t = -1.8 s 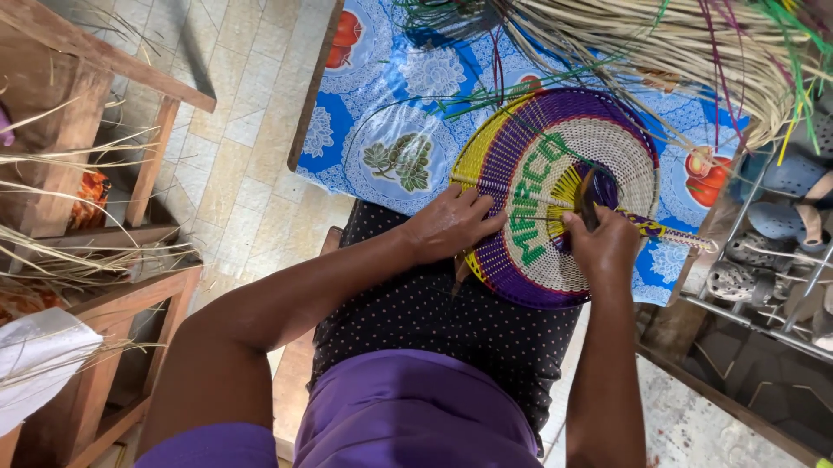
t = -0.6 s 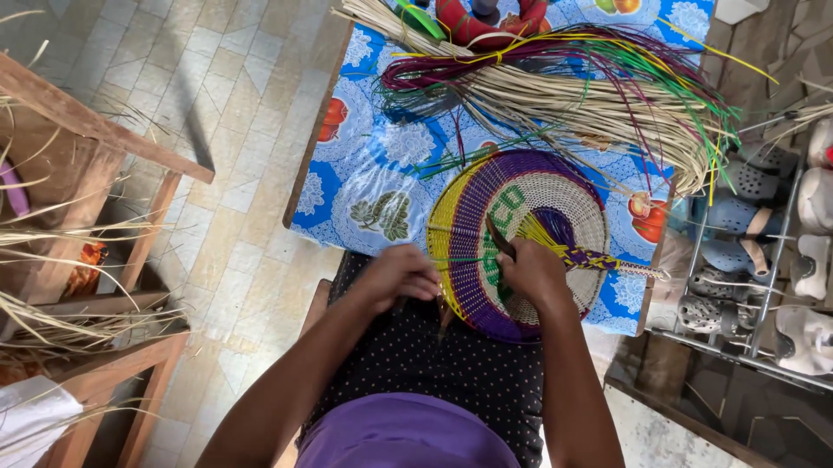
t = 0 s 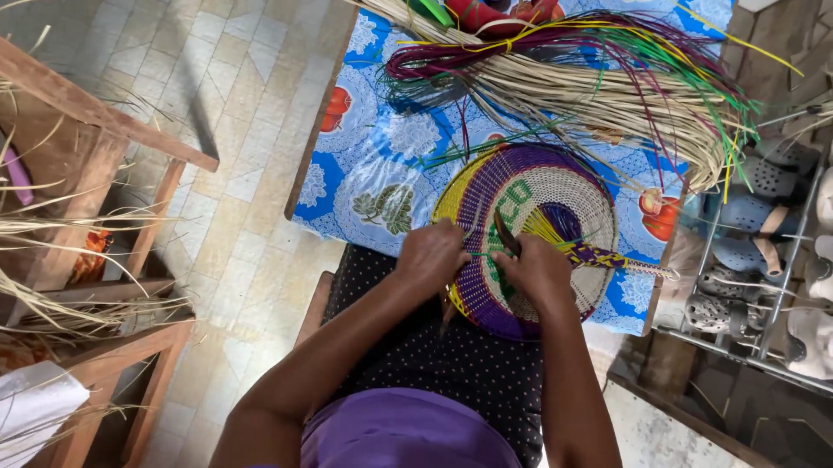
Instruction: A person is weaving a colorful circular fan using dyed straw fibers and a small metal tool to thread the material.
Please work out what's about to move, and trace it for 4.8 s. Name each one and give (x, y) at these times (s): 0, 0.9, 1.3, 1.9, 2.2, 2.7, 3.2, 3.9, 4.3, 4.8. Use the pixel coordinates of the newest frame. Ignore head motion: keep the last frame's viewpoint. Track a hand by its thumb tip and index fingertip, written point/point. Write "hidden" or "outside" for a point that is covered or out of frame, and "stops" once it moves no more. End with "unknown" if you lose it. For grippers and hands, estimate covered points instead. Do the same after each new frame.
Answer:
small dark-handled knife: (506, 235) (506, 237) (515, 247) (510, 242) (515, 244) (516, 246) (515, 245) (519, 244) (528, 240) (536, 264)
long green straw strand: (475, 254) (467, 254) (469, 256) (471, 259) (388, 135) (380, 139) (363, 129) (294, 219) (288, 209) (287, 206)
left hand: (471, 262)/(455, 246) (446, 246)/(434, 240) (488, 268)/(475, 272) (465, 272)/(445, 264) (485, 253)/(473, 261) (469, 262)/(458, 259) (464, 273)/(446, 265) (462, 257)/(454, 262) stops
right hand: (491, 257)/(511, 261) (488, 254)/(514, 263) (504, 262)/(520, 270) (491, 259)/(517, 272) (502, 264)/(517, 268) (507, 265)/(515, 262) (495, 263)/(513, 273) (509, 257)/(516, 263) (528, 253)/(528, 260) (545, 281)/(539, 257)

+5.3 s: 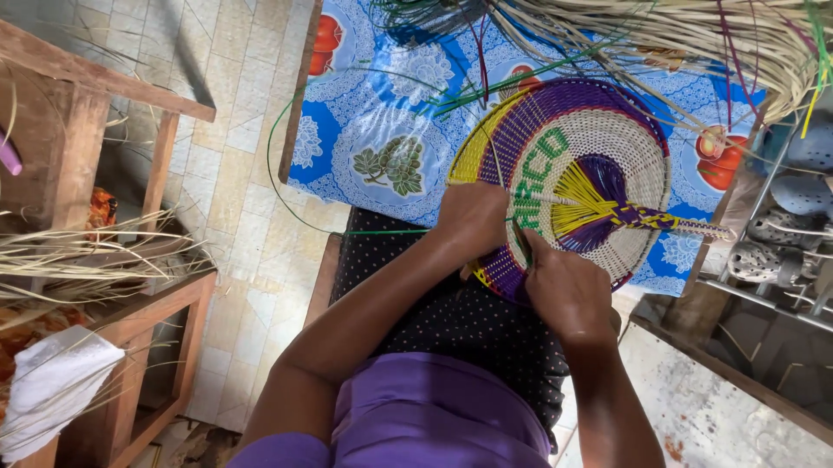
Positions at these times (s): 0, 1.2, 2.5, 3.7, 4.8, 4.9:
colorful woven straw fan: (560, 190) (558, 208) (564, 187) stops
small dark-handled knife: (522, 242) (551, 245) (631, 215) (629, 202) (627, 187) (627, 186)
long green straw strand: (271, 162) (288, 213) hidden hidden hidden hidden
left hand: (503, 219)/(490, 225) (523, 279)/(519, 277) (517, 222)/(536, 206) (511, 214)/(534, 211) (515, 221)/(532, 211) (517, 221)/(533, 210)
right hand: (540, 259)/(524, 230) (515, 268)/(521, 247) (592, 221)/(606, 228) (591, 224)/(607, 227) (585, 215)/(598, 215) (585, 215)/(598, 213)

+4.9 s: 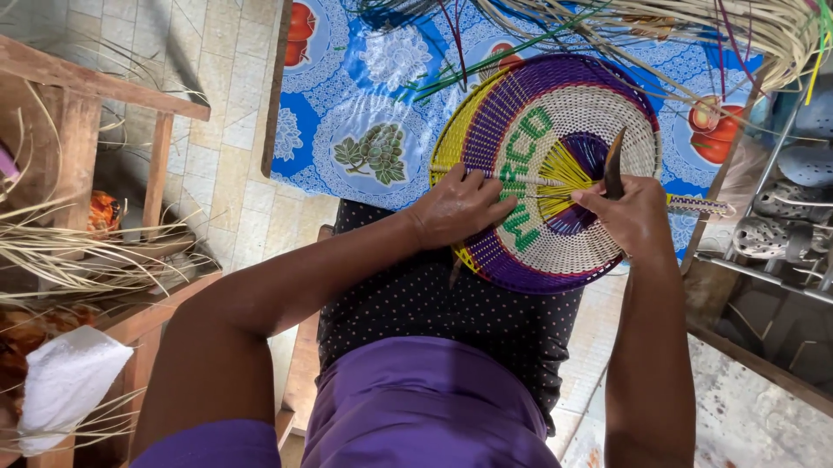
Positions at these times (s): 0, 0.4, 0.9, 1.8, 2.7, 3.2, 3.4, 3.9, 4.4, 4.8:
small dark-handled knife: (613, 165) (612, 171) (608, 167) (599, 164) (588, 163) (588, 163) (588, 163) (550, 170) stops
left hand: (501, 206)/(516, 194) (491, 213)/(504, 202) (494, 217)/(492, 203) (495, 217)/(490, 204) (495, 215)/(492, 200) (487, 210)/(488, 199) (492, 207)/(488, 196) (482, 194)/(471, 199) (442, 207)/(445, 223) (469, 213)/(458, 194)
right hand: (571, 197)/(585, 195) (571, 202)/(583, 204) (574, 204)/(581, 206) (564, 202)/(571, 199) (554, 193)/(573, 191) (563, 189)/(575, 190) (567, 188)/(576, 193) (537, 197)/(550, 191) (542, 196)/(548, 193) (512, 201)/(549, 197)

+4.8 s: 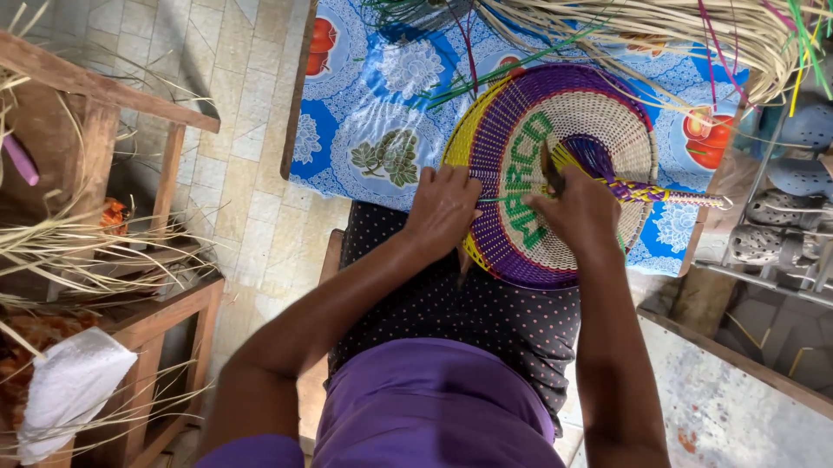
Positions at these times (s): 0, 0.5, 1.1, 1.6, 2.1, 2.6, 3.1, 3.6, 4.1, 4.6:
long green straw strand: (492, 199) (509, 199) (512, 197) (514, 196) (463, 204) (502, 197) (498, 200) (441, 205) (460, 204) (477, 202)
left hand: (479, 214)/(469, 196) (485, 191)/(478, 203) (495, 197)/(488, 195) (489, 203)/(486, 219) (403, 218)/(395, 226) (483, 200)/(468, 188) (469, 208)/(470, 208) (382, 201)/(355, 196) (504, 197)/(486, 209) (434, 210)/(426, 213)
right hand: (521, 200)/(555, 196) (548, 196)/(551, 193) (547, 199)/(552, 198) (553, 191)/(556, 193) (547, 194)/(558, 200) (532, 199)/(561, 202) (542, 198)/(556, 200) (514, 195)/(558, 204) (544, 197)/(557, 201) (545, 196)/(555, 199)

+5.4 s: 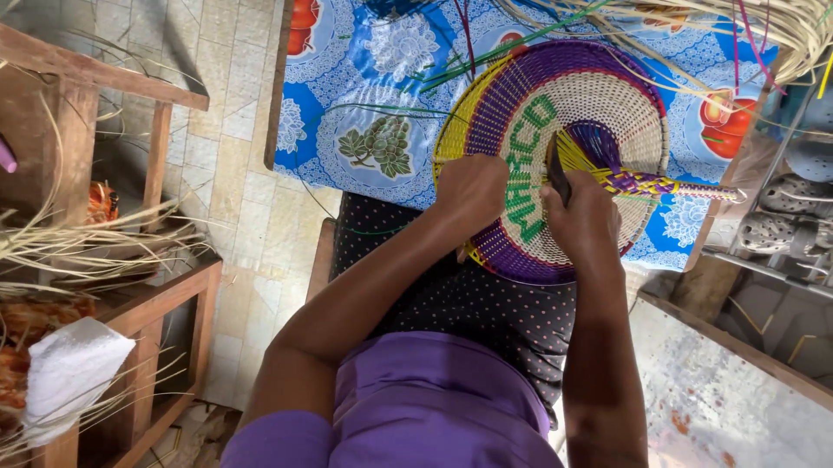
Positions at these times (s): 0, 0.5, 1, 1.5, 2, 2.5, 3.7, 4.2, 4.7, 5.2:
small dark-handled knife: (556, 170) (558, 169) (560, 169) (560, 169) (562, 168) (561, 168) (561, 167) (562, 167) (516, 209) (509, 209)
long green straw strand: (319, 208) (276, 204) (215, 163) (277, 199) (283, 199) (277, 198) (277, 193) (276, 193) (278, 200) (269, 202)
left hand: (499, 183)/(485, 199) (448, 202)/(442, 207) (393, 206)/(388, 210) (499, 187)/(480, 198) (485, 187)/(472, 202) (470, 189)/(457, 201) (468, 188)/(457, 201) (465, 187)/(455, 200) (480, 189)/(470, 208) (491, 182)/(483, 201)
right hand: (544, 188)/(556, 194) (546, 185)/(562, 191) (548, 185)/(560, 193) (548, 187)/(557, 192) (554, 185)/(558, 190) (552, 186)/(557, 191) (554, 187)/(559, 192) (553, 187)/(560, 192) (534, 229)/(520, 205) (528, 230)/(513, 202)

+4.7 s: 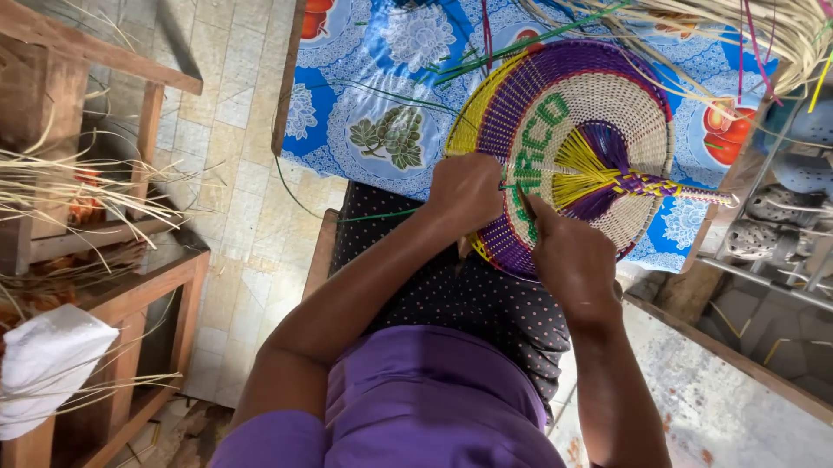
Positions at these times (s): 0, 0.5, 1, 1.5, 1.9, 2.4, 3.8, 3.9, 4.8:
small dark-handled knife: (527, 204) (520, 204) (525, 210) (637, 245) (573, 235) (641, 177) (636, 160) (632, 161) (629, 157)
long green straw strand: (285, 185) (274, 188) (283, 190) (456, 292) (720, 291) hidden hidden hidden hidden
left hand: (490, 183)/(480, 201) (499, 177)/(491, 196) (517, 189)/(508, 193) (484, 236)/(460, 255) (538, 234)/(522, 254) (509, 183)/(531, 178) (507, 183)/(531, 176) (505, 181)/(533, 175) (512, 187)/(515, 183)
right hand: (545, 224)/(530, 200) (538, 225)/(523, 197) (530, 226)/(522, 207) (630, 259)/(613, 243) (545, 237)/(549, 212) (602, 187)/(620, 192) (596, 180)/(610, 183) (592, 179)/(607, 180) (586, 180)/(595, 188)

